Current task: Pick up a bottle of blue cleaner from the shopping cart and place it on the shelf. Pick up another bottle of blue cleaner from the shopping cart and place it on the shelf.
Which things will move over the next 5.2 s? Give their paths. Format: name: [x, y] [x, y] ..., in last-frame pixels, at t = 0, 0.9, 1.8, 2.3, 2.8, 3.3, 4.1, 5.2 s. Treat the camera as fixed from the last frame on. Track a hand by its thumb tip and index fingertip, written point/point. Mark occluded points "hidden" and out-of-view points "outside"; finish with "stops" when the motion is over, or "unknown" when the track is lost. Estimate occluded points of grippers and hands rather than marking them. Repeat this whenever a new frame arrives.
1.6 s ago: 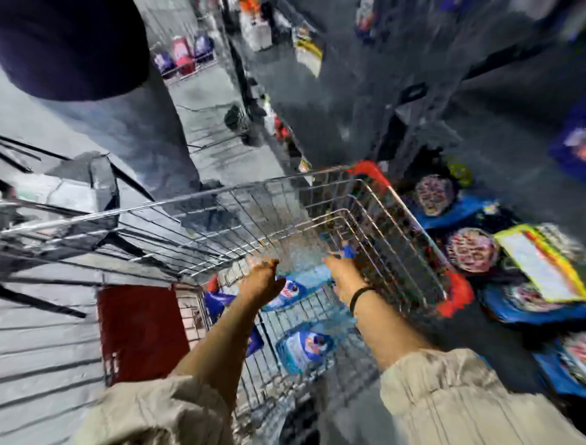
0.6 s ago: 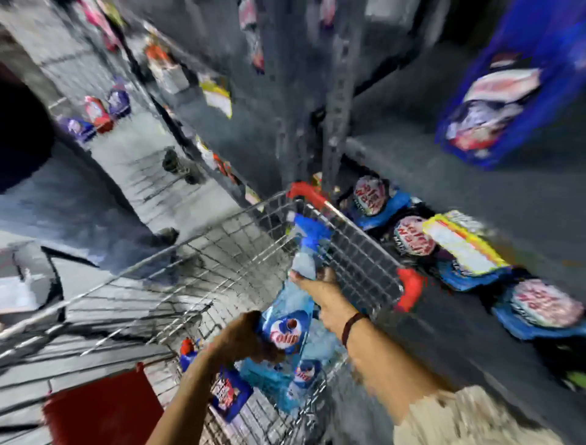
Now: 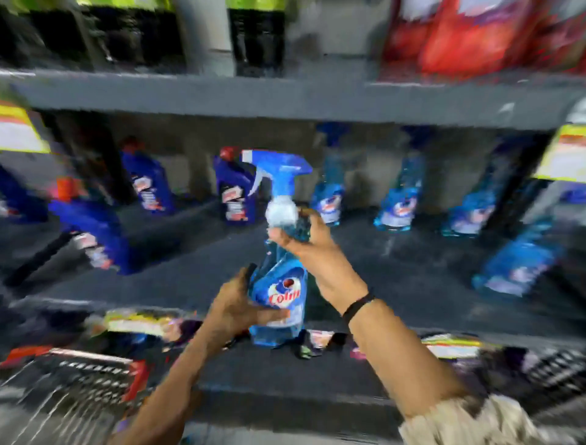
light blue Colin spray bottle: [279, 271] [418, 241] [439, 256] stops
light blue Colin spray bottle: outside outside outside outside outside [24, 440] [333, 244] hidden
left hand: [290, 316]/[268, 281] [408, 282]/[397, 253] [140, 327]/[140, 324] outside outside outside [332, 281]/[313, 256] outside
right hand: [272, 234]/[285, 215] [402, 267]/[425, 260] [267, 301]/[268, 292] [85, 441]/outside outside outside/[7, 382] [330, 227]/[341, 203] outside

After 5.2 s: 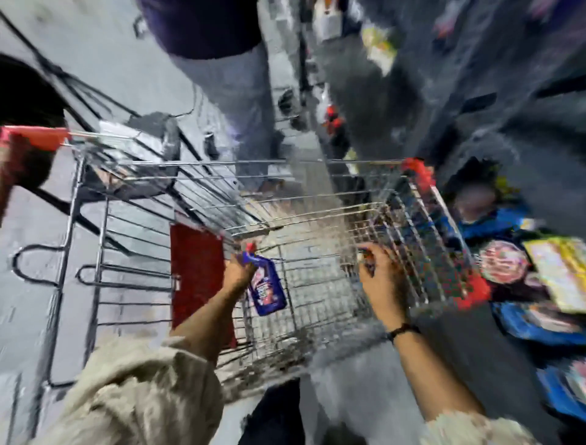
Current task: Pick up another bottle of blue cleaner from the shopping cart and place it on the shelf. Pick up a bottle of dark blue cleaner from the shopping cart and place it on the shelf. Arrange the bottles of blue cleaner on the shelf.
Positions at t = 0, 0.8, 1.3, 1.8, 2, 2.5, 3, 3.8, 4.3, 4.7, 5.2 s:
dark blue Harpic bottle with red cap: [265, 284] [268, 282] [348, 250] outside outside outside outside stops
left hand: [260, 253]/[248, 264] [261, 277]/[262, 289] [326, 251]/[323, 247] outside outside outside outside outside outside unknown
right hand: [362, 260]/[356, 253] [269, 292]/[278, 283] [352, 273]/[362, 245] outside outside outside outside outside unknown

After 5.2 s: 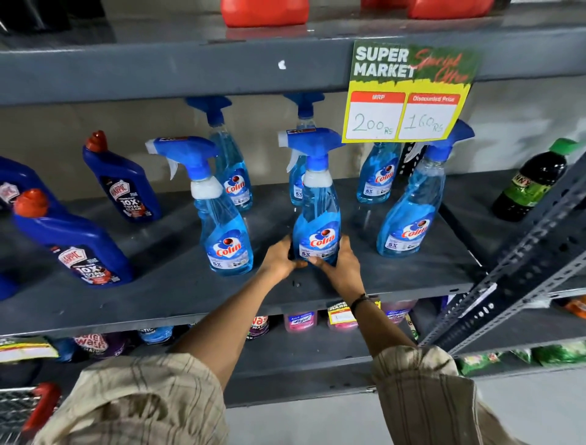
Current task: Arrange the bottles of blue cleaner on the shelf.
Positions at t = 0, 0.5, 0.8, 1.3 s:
left hand: [307, 264]/[299, 235] [366, 273]/[358, 254] [393, 250]/[375, 232] [378, 257]/[368, 235]
right hand: [310, 257]/[329, 243] [419, 236]/[435, 234] [415, 236]/[420, 226] [415, 251]/[431, 241]

